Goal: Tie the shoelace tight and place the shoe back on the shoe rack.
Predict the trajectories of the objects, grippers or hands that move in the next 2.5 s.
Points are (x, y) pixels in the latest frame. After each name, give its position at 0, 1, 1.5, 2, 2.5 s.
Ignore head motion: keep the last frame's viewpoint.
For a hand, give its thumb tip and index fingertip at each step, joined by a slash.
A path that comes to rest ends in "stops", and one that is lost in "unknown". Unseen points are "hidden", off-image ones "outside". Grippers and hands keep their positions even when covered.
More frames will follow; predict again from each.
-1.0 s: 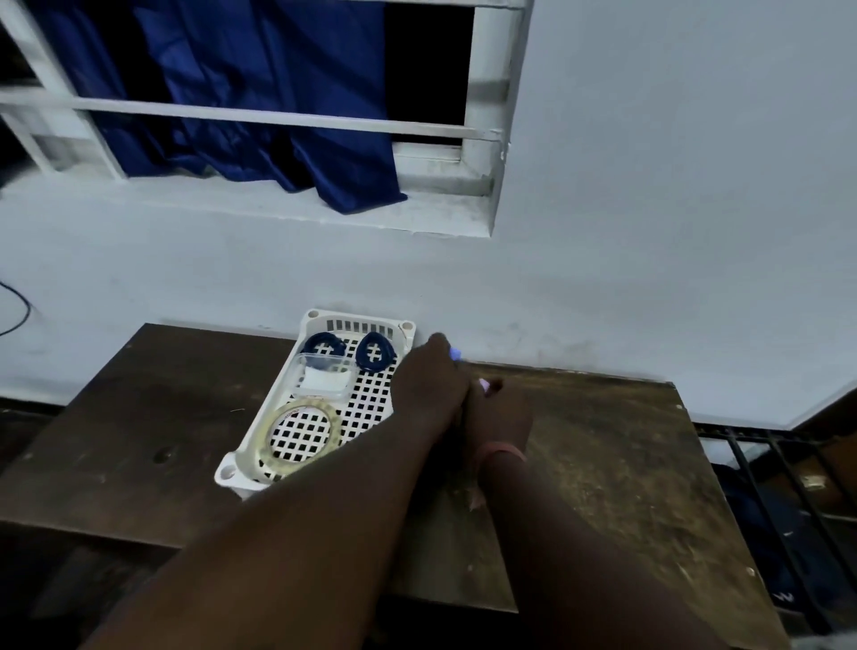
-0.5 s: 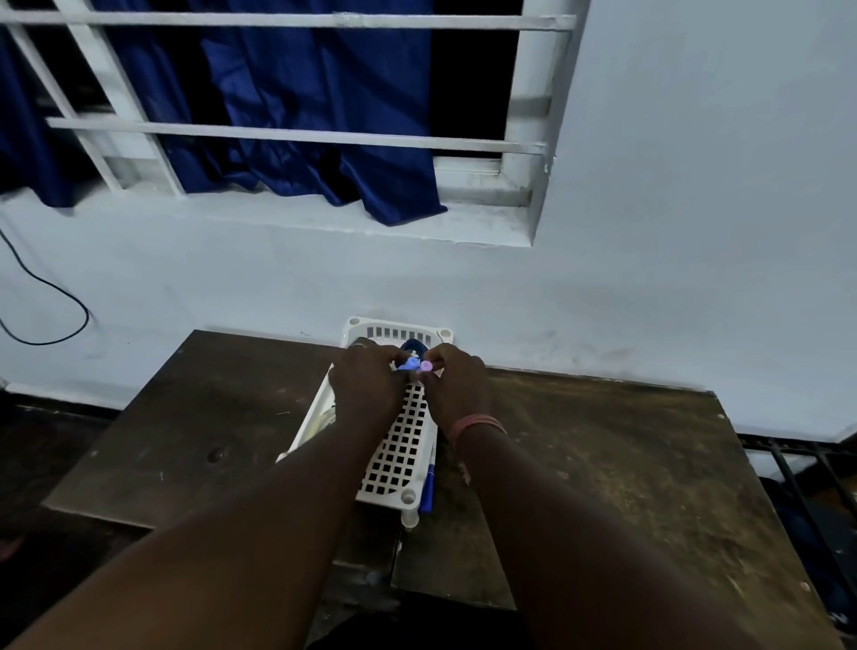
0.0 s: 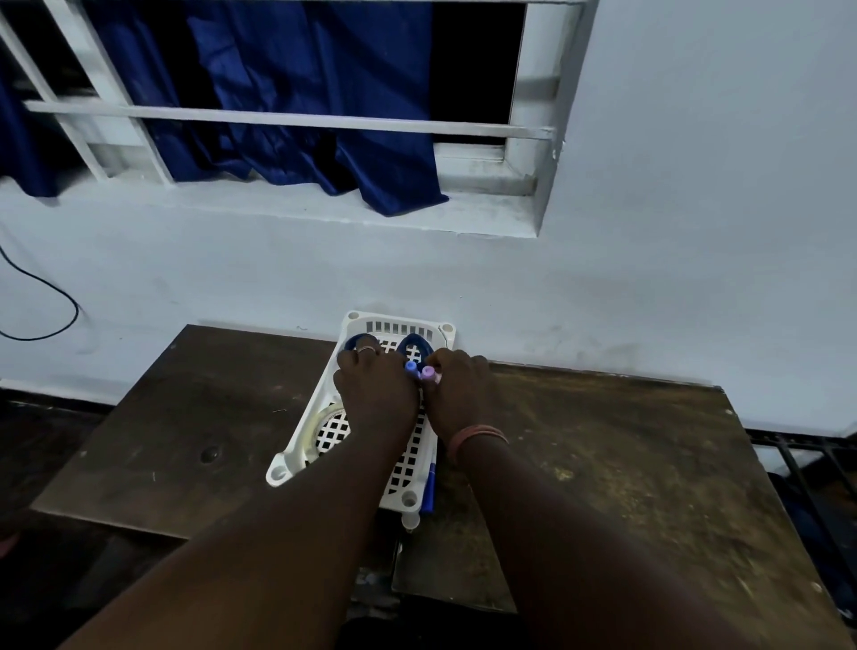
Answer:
small blue bottle: (411, 367) hidden hidden (398, 381) (398, 381)
white marker with blue cap: (430, 477) (430, 477) (460, 424) (390, 464) (385, 445)
left hand: (398, 371)/(398, 366) (397, 368)/(394, 368) (400, 370)/(396, 355) (361, 394)/(377, 374) (353, 408)/(366, 396)
right hand: (433, 368)/(429, 368) (440, 430)/(442, 446) (476, 379)/(465, 416) (410, 406)/(428, 386) (454, 416)/(451, 427)

